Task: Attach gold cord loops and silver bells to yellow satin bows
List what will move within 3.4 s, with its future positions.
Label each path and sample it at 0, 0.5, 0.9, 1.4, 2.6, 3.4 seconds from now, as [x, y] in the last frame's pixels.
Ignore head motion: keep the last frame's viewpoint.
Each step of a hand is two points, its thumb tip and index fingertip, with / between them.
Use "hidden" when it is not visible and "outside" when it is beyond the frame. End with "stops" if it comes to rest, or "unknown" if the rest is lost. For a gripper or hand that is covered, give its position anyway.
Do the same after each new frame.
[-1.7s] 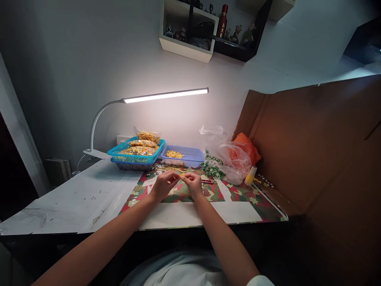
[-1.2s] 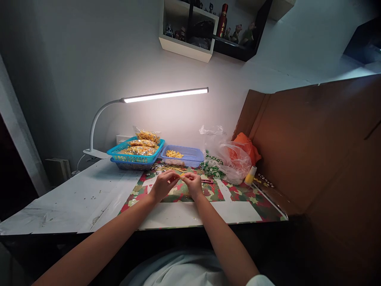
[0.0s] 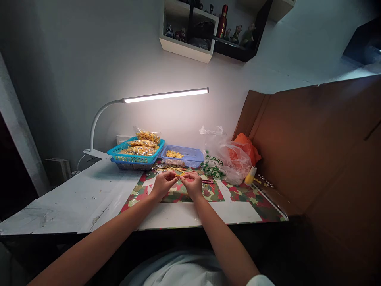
right hand: [180, 175]/[181, 178] [183, 175]/[184, 179] [178, 179]/[176, 177] [193, 170]/[195, 171] [177, 179]/[179, 179] [177, 177]/[178, 178]

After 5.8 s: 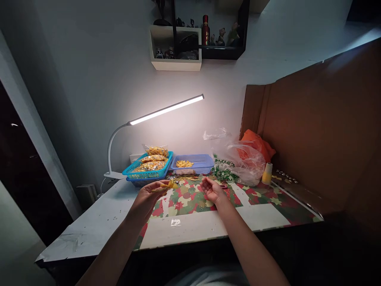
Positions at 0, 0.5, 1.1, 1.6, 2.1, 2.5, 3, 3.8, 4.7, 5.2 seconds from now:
yellow satin bow with gold loop and silver bell: [170, 184] [174, 196] [206, 239] [198, 211] [203, 215] [205, 219] [206, 222] stops
needle with yellow thread: hidden hidden [195, 195] [210, 190] [211, 220] [211, 222] [212, 226] stops
left hand: [170, 186]/[167, 188] [174, 198]/[170, 200] [204, 239]/[201, 238] [197, 212]/[186, 220] [202, 218]/[196, 224] [203, 223]/[197, 230] [205, 224]/[197, 230] [206, 224]/[199, 232] stops

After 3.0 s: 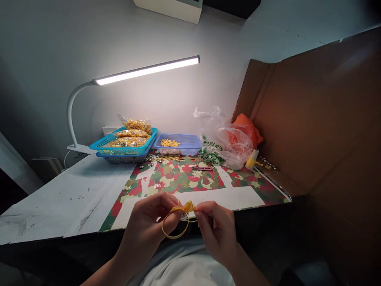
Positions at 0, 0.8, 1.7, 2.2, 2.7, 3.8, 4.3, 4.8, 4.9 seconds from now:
yellow satin bow with gold loop and silver bell: [187, 208] [188, 210] [188, 209] [189, 210] [189, 211] [188, 210] [188, 213] [190, 218] [189, 217]
needle with yellow thread: [193, 211] [194, 214] [193, 213] [193, 214] [193, 216] [193, 215] [192, 225] [193, 230] [193, 230]
left hand: [185, 210]/[176, 217] [186, 212]/[178, 219] [186, 210]/[176, 219] [187, 210]/[177, 220] [187, 211]/[177, 220] [187, 211]/[176, 222] [189, 214]/[177, 222] [191, 220]/[176, 222] [191, 220]/[175, 222]

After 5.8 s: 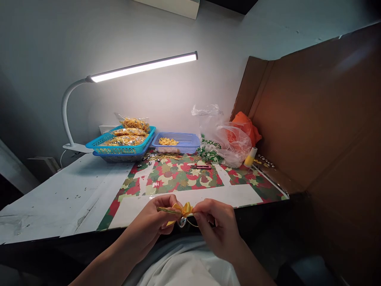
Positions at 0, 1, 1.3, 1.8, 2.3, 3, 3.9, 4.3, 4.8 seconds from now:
yellow satin bow with gold loop and silver bell: [186, 211] [185, 211] [185, 210] [186, 208] [186, 206] [185, 208] [185, 201] [182, 189] [181, 189]
needle with yellow thread: [192, 222] [192, 219] [192, 218] [193, 219] [189, 226] [191, 227] [183, 223] [184, 199] [184, 192]
left hand: [185, 213]/[171, 216] [186, 210]/[171, 217] [187, 211]/[171, 216] [187, 209]/[175, 216] [186, 206]/[173, 215] [185, 209]/[172, 215] [185, 203]/[177, 208] [183, 190]/[175, 195] [182, 192]/[177, 195]
right hand: [195, 215]/[193, 221] [198, 216]/[192, 225] [199, 216]/[193, 226] [198, 213]/[193, 219] [195, 210]/[191, 215] [199, 210]/[195, 216] [189, 202]/[188, 209] [190, 198]/[184, 196] [188, 191]/[181, 192]

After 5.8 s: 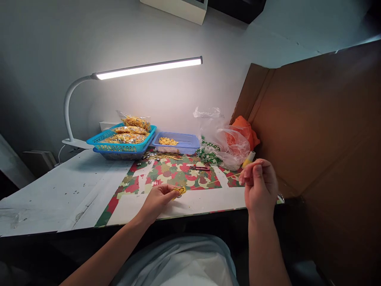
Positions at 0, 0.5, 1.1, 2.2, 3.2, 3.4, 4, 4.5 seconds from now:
yellow satin bow with gold loop and silver bell: [181, 191] [183, 197] [182, 192] [188, 197] stops
needle with yellow thread: [234, 176] [242, 167] [227, 183] [186, 205] stops
left hand: [182, 191]/[177, 195] [186, 196]/[178, 201] [182, 190]/[172, 187] [184, 199]/[184, 195] stops
right hand: [257, 163]/[254, 166] [264, 155]/[270, 155] [249, 171]/[247, 171] [190, 206]/[186, 210] stops

